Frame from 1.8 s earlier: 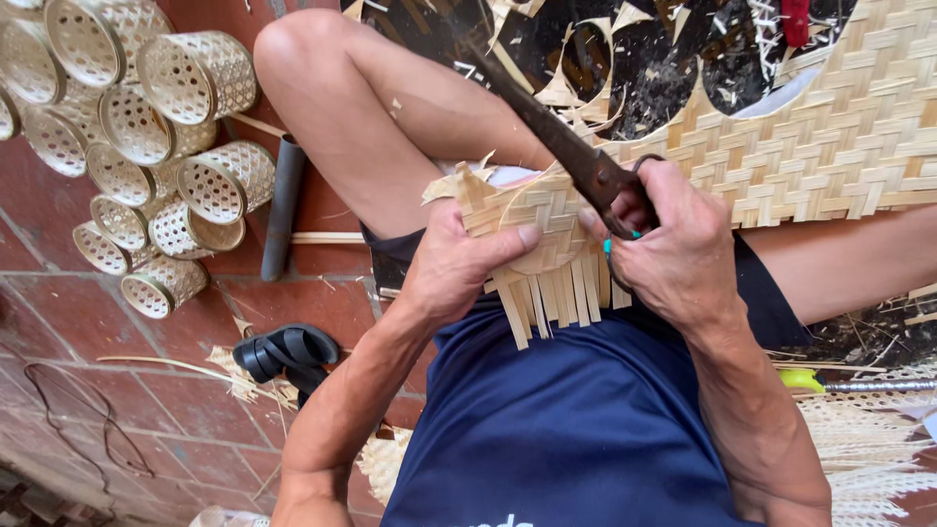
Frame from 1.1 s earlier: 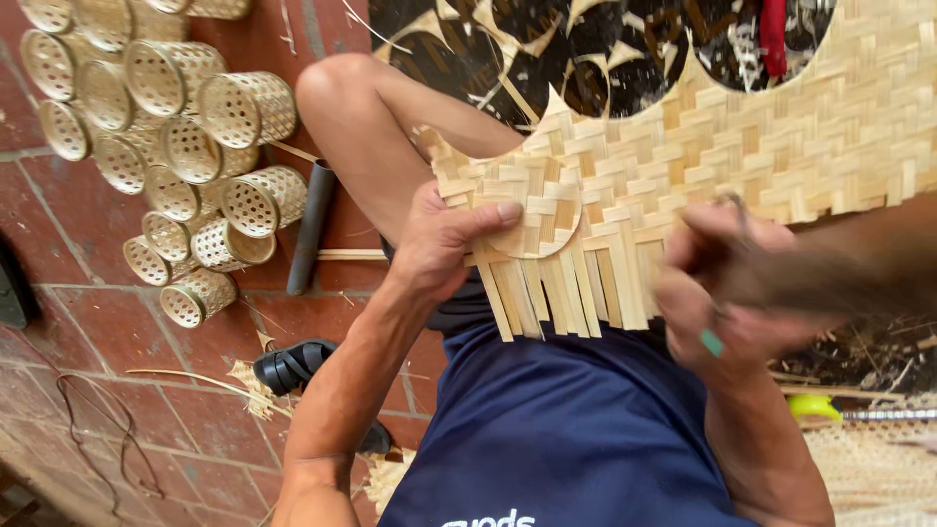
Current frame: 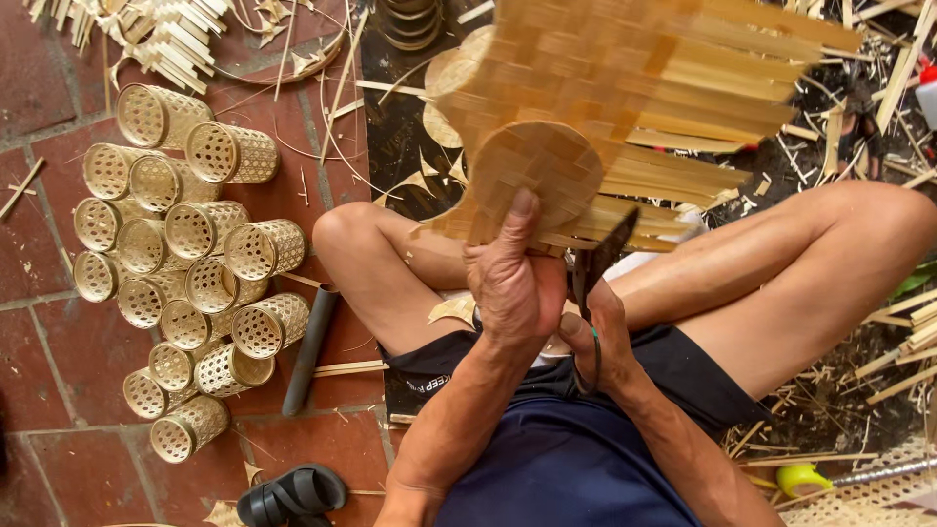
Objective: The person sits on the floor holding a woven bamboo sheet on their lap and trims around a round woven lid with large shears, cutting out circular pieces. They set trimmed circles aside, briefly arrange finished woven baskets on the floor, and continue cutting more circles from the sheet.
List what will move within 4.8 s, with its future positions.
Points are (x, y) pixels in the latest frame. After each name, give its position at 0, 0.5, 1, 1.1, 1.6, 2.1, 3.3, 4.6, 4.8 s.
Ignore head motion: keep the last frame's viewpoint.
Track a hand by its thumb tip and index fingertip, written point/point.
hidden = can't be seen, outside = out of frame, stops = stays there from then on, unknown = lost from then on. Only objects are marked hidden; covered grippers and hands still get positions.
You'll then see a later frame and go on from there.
large dark metal shears: (589, 271) (586, 272) (587, 292) (584, 295) (586, 297) (578, 292) (579, 305) (613, 337) (615, 336)
large woven bamboo sheet: (615, 73) (591, 124) (605, 172) (610, 174) (630, 192) (658, 201) (672, 235) (687, 295) (688, 288)
round woven lid template: (537, 176) (529, 193) (531, 232) (531, 235) (530, 250) (520, 257) (514, 273) (528, 319) (529, 316)
left hand: (524, 200)/(512, 162) (518, 218)/(509, 190) (519, 250)/(512, 226) (519, 251)/(513, 229) (516, 264)/(515, 242) (505, 267)/(503, 240) (501, 279)/(503, 256) (511, 319)/(523, 303) (513, 319)/(526, 298)
right hand: (561, 315)/(552, 277) (555, 303)/(551, 292) (558, 329)/(562, 327) (557, 330)/(561, 329) (561, 333)/(573, 330) (559, 338)/(561, 327) (565, 350)/(550, 327) (608, 395)/(603, 381) (612, 394)/(597, 377)

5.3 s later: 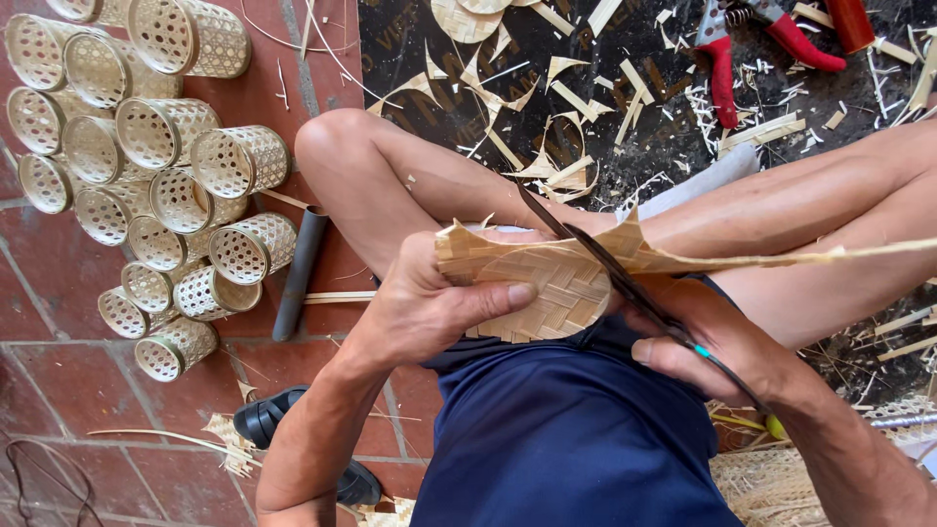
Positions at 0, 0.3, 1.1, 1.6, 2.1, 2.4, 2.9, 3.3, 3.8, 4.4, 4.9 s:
large dark metal shears: (632, 293) (634, 289) (624, 266) (616, 279) (666, 197) (555, 175) (719, 174) (631, 171) (572, 197) (571, 214) (586, 216)
large woven bamboo sheet: (761, 259) (765, 245) (701, 180) (652, 147) (663, 183) stops
round woven lid template: (542, 290) (538, 296) (524, 298) (512, 300) (498, 290) (521, 267) (522, 159) (474, 148) (483, 163) (477, 176) (483, 189)
woven bamboo circle cutout: hidden hidden hidden hidden (465, 254) (499, 232) (528, 114) (474, 99) (481, 113) (475, 126) (481, 147)
left hand: (525, 292)/(545, 249) (525, 298)/(545, 261) (511, 303)/(530, 271) (482, 295)/(519, 263) (489, 293)/(507, 264) (507, 273)/(530, 239) (513, 184)/(519, 141) (471, 141)/(467, 108) (479, 158)/(474, 126) (480, 173)/(480, 147) (492, 188)/(502, 167)
right hand: (643, 358)/(624, 320) (650, 346)/(622, 302) (656, 310)/(654, 263) (661, 305)/(669, 239) (666, 248)/(638, 189) (559, 253)/(555, 223) (564, 185)/(597, 156) (553, 212)/(551, 166) (536, 251)/(541, 240) (542, 264)/(549, 238) (557, 268)/(561, 244)

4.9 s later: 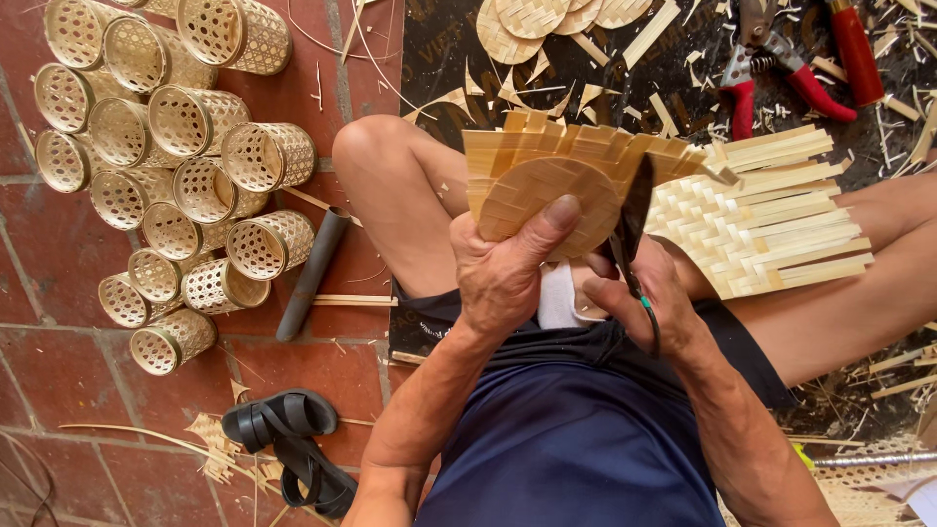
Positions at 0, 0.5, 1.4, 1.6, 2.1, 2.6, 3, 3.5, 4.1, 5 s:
large dark metal shears: (627, 242) (616, 249) (606, 260) (611, 269) (607, 268) (603, 269) (611, 249) (648, 169) (674, 208) (623, 244)
round woven lid template: (548, 208) (539, 226) (531, 255) (533, 266) (530, 274) (526, 288) (488, 252) (545, 241) (521, 166) (551, 230)
woven bamboo circle cutout: (550, 168) (539, 188) (537, 222) (539, 234) (537, 255) (532, 276) (491, 240) (545, 228) (530, 154) (551, 222)
left hand: (559, 207)/(567, 189) (555, 231)/(564, 206) (550, 267)/(563, 243) (544, 276)/(560, 251) (545, 291)/(560, 262) (539, 311)/(549, 273) (497, 259)/(510, 233) (554, 254)/(568, 225) (522, 159)/(522, 139) (565, 234)/(576, 208)
right hand: (595, 289)/(599, 266) (597, 300)/(607, 286) (599, 310)/(594, 286) (601, 307)/(591, 277) (621, 316)/(595, 283) (608, 312)/(616, 278) (639, 294)/(632, 238) (589, 246)/(597, 221) (589, 248)/(594, 250) (612, 293)/(608, 253)

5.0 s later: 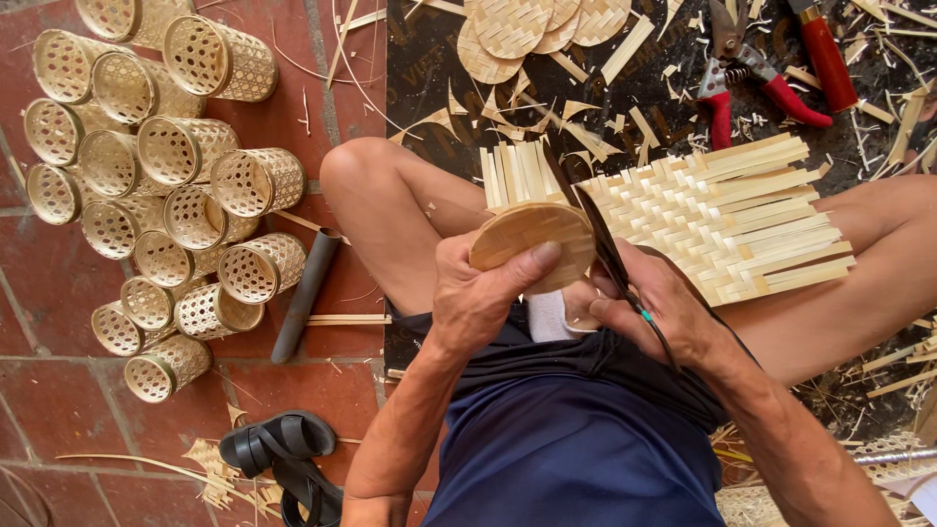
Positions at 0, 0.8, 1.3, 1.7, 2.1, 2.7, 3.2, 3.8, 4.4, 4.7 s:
large dark metal shears: (608, 256) (622, 257) (695, 170) (766, 130) (806, 203) (868, 210) (816, 209) (609, 203) (601, 213) (598, 224)
large woven bamboo sheet: (681, 220) (681, 220) (681, 220) (681, 220) (681, 220) (657, 200) (651, 207) (669, 214) stops
round woven lid template: (533, 247) (531, 267) (585, 234) (640, 171) (740, 156) (785, 182) (692, 215) (563, 256) (563, 260) (565, 268)
woven bamboo circle cutout: (533, 239) (534, 262) (587, 230) (620, 171) (517, 23) stops
left hand: (546, 251)/(556, 224) (545, 269)/(558, 245) (579, 229)/(590, 217) (612, 146)/(611, 166) (525, 104)/(470, 106) (491, 193)/(503, 199) (530, 230)/(562, 238) (528, 239)/(567, 238) (525, 243)/(570, 245) (557, 274)/(570, 260)
right hand: (599, 305)/(593, 266) (635, 293)/(617, 272) (629, 232)/(636, 207) (672, 185)/(684, 174) (760, 186)/(782, 185) (803, 218)/(824, 213) (727, 230)/(740, 222) (589, 252)/(610, 245) (587, 259)/(619, 250) (586, 265)/(616, 256)

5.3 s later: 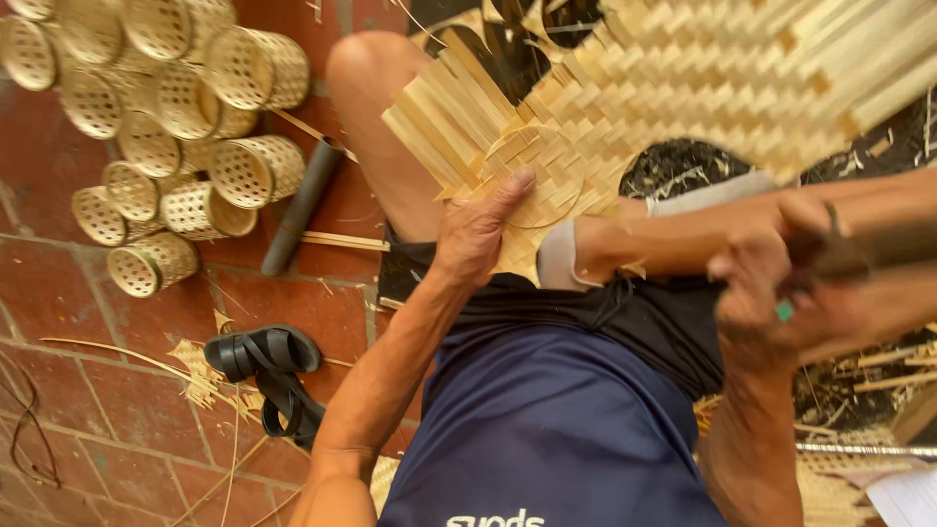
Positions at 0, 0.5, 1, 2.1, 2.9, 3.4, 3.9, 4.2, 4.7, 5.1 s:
large dark metal shears: (834, 261) (644, 252) (643, 253) (618, 271) (618, 273) (638, 275) (649, 272) (641, 254) (623, 224) (627, 161)
large woven bamboo sheet: (674, 88) outside (827, 55) (786, 200) (743, 280) (735, 224) (739, 227) (735, 201) (604, 121) (528, 77)
round woven lid template: (533, 176) (595, 165) (588, 184) (555, 228) (549, 254) (544, 258) (540, 280) (543, 283) (539, 272) (544, 237)
woven bamboo cutout with pointed corners: hidden hidden hidden hidden hidden hidden hidden hidden (508, 260) (518, 235)
left hand: (526, 179)/(531, 156) (583, 172)/(572, 125) (580, 198)/(574, 156) (545, 232)/(550, 192) (545, 252)/(565, 220) (541, 258)/(563, 230) (528, 278)/(555, 244) (531, 285)/(567, 241) (527, 282)/(551, 252) (545, 248)/(575, 216)
right hand: (728, 233)/(744, 219) (625, 306)/(613, 238) (608, 295)/(602, 276) (592, 320)/(583, 295) (609, 333)/(595, 312) (640, 334)/(616, 306) (650, 318)/(623, 271) (662, 298)/(637, 247) (634, 260)/(660, 230) (598, 235)/(590, 204)

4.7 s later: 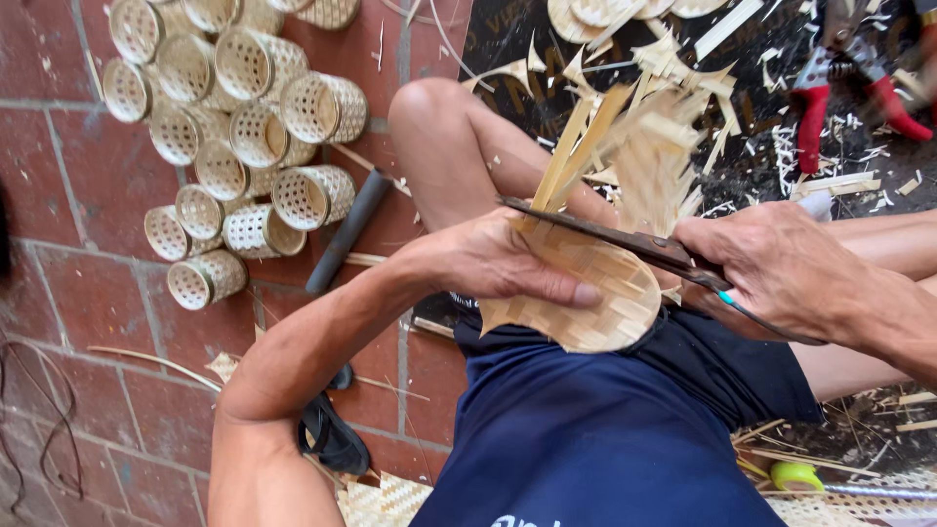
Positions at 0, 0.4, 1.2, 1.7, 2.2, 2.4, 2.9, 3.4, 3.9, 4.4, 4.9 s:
large dark metal shears: (666, 256) (673, 198) (853, 226) (684, 231) (691, 236) (689, 241) (691, 251) (692, 260) (703, 273) (701, 279) (705, 287)
large woven bamboo sheet: (656, 161) (585, 122) stops
round woven lid template: (593, 297) (594, 265) (664, 185) (642, 163) (652, 174) (647, 178) (637, 202) (633, 223) (618, 236) (621, 238) (617, 254)
woven bamboo cutout with pointed corners: (564, 285) (568, 263) (663, 138) (639, 125) (644, 139) (639, 140) (632, 160) (638, 178) (637, 195) (642, 197) (644, 221)
left hand: (584, 306)/(603, 279) (599, 275)/(625, 246) (667, 192)/(667, 170) (640, 166)/(635, 146) (659, 176)/(657, 162) (659, 181)/(661, 167) (642, 208)/(648, 186) (638, 232)/(649, 211) (628, 248)/(643, 221) (630, 249)/(645, 221) (624, 264)/(641, 243)
right hand: (678, 290)/(703, 262) (645, 265)/(636, 236) (682, 226)/(708, 199) (642, 266)/(651, 229) (650, 270)/(641, 240) (646, 275)/(643, 257) (656, 298)/(662, 286) (667, 305)/(668, 288) (687, 314)/(670, 272) (677, 315)/(669, 265) (692, 323)/(672, 289)

